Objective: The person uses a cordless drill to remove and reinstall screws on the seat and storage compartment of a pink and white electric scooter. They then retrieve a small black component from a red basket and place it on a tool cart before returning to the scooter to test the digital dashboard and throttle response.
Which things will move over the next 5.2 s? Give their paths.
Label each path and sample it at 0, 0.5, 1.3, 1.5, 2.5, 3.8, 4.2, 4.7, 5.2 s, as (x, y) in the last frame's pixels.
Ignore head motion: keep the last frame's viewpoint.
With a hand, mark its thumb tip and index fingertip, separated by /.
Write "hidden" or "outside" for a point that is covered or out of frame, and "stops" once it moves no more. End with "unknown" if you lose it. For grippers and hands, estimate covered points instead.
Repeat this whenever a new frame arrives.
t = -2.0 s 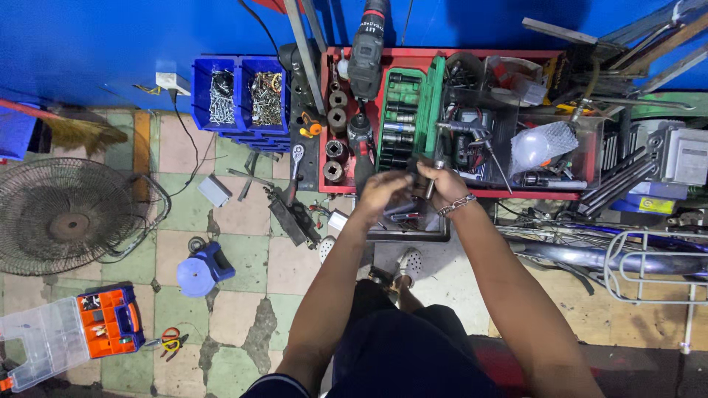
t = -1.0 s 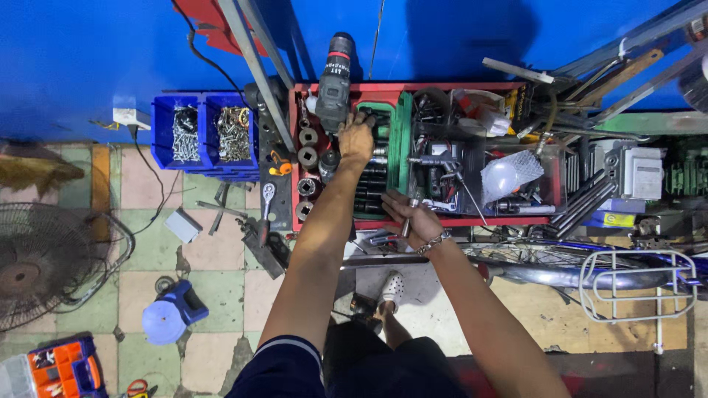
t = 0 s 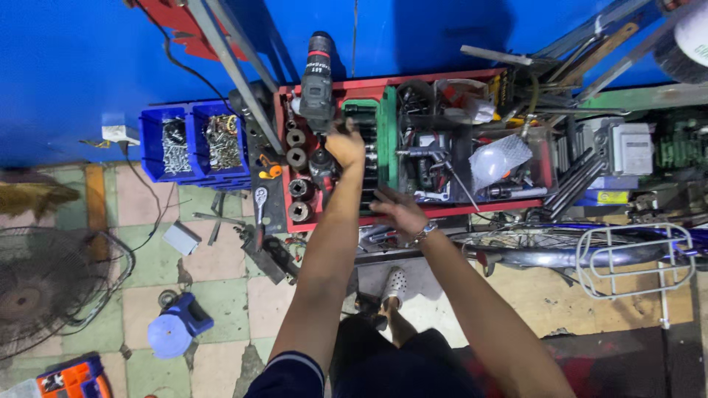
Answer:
orange and black impact driver: (370, 306) (370, 306) (370, 306) (370, 306) (370, 306) (387, 315) (396, 304) (340, 179) (324, 171)
long metal driver bit: hidden hidden hidden hidden hidden hidden (360, 378) (327, 373) (298, 368)
left hand: (352, 119)/(345, 124) (368, 169)/(343, 158) (371, 190)/(346, 175) (373, 186)/(346, 172) (391, 169)/(360, 154) (364, 350)/(364, 343) (370, 380)/(362, 366) (282, 349)/(292, 361) (301, 312)/(309, 316)
right hand: (375, 206)/(382, 186) (362, 231)/(366, 204) (374, 262)/(385, 237) (369, 266)/(376, 244) (415, 331)/(414, 329) (386, 320)/(386, 314) (379, 337)/(393, 308) (306, 208)/(311, 188) (355, 235)/(359, 226)

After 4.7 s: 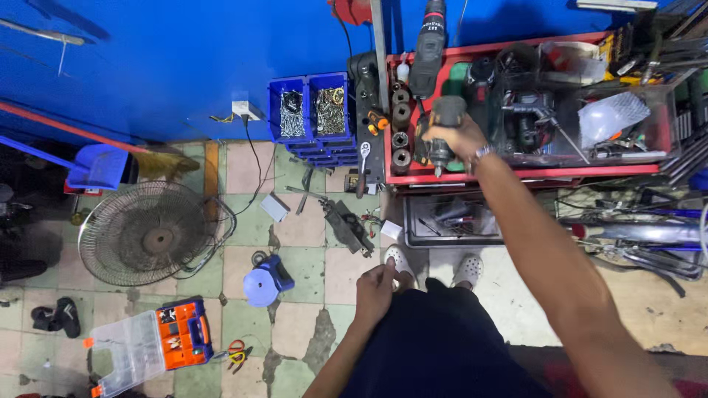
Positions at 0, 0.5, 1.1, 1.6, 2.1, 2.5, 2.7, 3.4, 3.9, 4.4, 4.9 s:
orange and black impact driver: (445, 127) (418, 127) stops
long metal driver bit: (430, 286) (401, 284) (476, 259) (474, 229) (488, 225) (487, 227) (480, 232) (498, 229) (491, 222) (477, 219) (490, 226)
red and teal utility knife: (456, 220) (456, 220) (456, 220) (456, 220) (456, 220) (456, 220) (456, 220) (465, 220) (484, 245) (477, 244) (475, 245)
small clear plastic bag: hidden hidden hidden (456, 208) (430, 212) (430, 212) (430, 212) (430, 212) (430, 212) (430, 212) hidden
left hand: (392, 260)/(395, 277) (404, 238)/(411, 244) (448, 240)/(444, 240) (445, 213)/(446, 208) (440, 226)/(439, 219) (454, 229)/(454, 225) (468, 231)/(469, 228) (456, 223)/(459, 212) (476, 244)/(477, 241) (434, 234)/(435, 229) (513, 192)/(508, 184)
right hand: (426, 135)/(430, 120) (460, 172)/(462, 167) (471, 262)/(465, 268) (475, 234)/(476, 236) (488, 232)/(488, 236) (483, 233)/(480, 235) (477, 228)/(473, 229) (496, 225)/(492, 229) (484, 228)/(487, 233) (473, 227)/(474, 233) (470, 224)/(478, 228)

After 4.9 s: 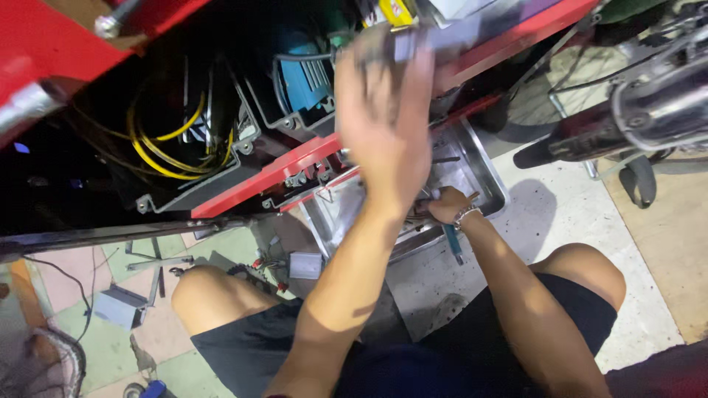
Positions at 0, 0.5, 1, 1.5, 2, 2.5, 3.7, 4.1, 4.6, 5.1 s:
long metal driver bit: (437, 201) (476, 236) hidden hidden hidden hidden hidden hidden hidden hidden
red and teal utility knife: (450, 234) (437, 374) hidden hidden hidden hidden hidden hidden hidden hidden
left hand: (425, 69)/(397, 51) (390, 380)/(385, 331) unknown
right hand: (420, 205)/(438, 203) (447, 273)/(431, 289) unknown

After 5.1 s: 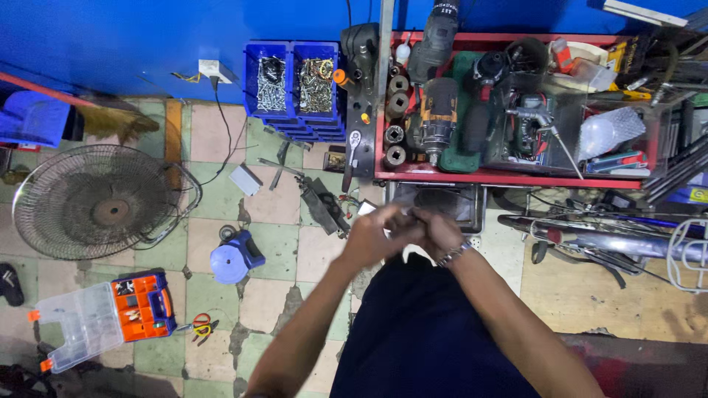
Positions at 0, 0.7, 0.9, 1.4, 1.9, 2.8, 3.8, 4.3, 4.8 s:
orange and black screwdriver: (344, 80) (344, 80) (337, 77) (274, 109) (287, 97) (337, 35) (369, 45) hidden hidden
left hand: (407, 228)/(399, 207) (303, 113)/(301, 112) (335, 81)/(317, 71) (292, 105)/(281, 102) (302, 93)/(286, 89) (348, 40)/(328, 31) (323, 60)/(323, 72) (355, 90)/(344, 83) (314, 285)/(313, 283)
right hand: (416, 210)/(405, 212) (399, 201)/(389, 206) (401, 206)/(392, 207) (406, 217)/(398, 217) (402, 223)/(393, 224) (410, 224)/(402, 224) (414, 225)/(407, 225) (415, 230)/(406, 232) (374, 260)/(369, 265)

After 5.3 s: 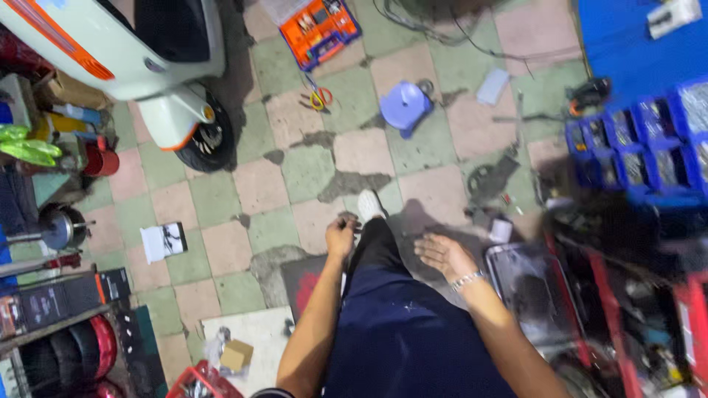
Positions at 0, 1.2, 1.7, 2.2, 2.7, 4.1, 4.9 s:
green tape roll: hidden (313, 57) (306, 54) (298, 36) stops
red-yellow scissors and pliers bunch: (316, 97) (316, 97) (317, 94) (316, 96) (305, 103) (303, 52) (302, 49)
left hand: (354, 216)/(357, 217) (312, 53)/(306, 60) (300, 47)/(301, 55) (300, 37)/(300, 36) (297, 51)/(299, 48) (310, 33)/(306, 33) (301, 21)/(306, 15)
right hand: (438, 234)/(427, 235) (316, 96)/(324, 88) (315, 102)/(324, 91) (319, 104)/(323, 92) (298, 106)/(302, 110) (292, 57)/(300, 55) (292, 53)/(299, 52)

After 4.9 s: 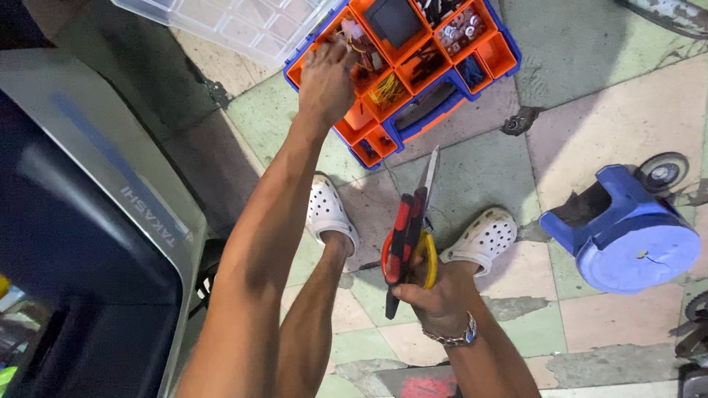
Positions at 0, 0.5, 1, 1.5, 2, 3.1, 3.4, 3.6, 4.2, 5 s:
orange and blue organizer box with clear lid: (400, 69) (401, 70) (402, 72) (401, 63) (392, 63) (390, 70) (394, 60) (392, 67) (395, 91) (386, 51)
red-yellow scissors and pliers bunch: (409, 243) (432, 246) (447, 248) (454, 209) (444, 171) stops
right hand: (397, 293)/(403, 257) (418, 299)/(419, 244) (434, 294)/(436, 259) (461, 233)/(465, 193) (431, 153)/(430, 130) (433, 144)/(443, 119) (447, 140)/(455, 127) (461, 151)/(468, 138) (491, 75)/(491, 67) (496, 98)/(457, 65)

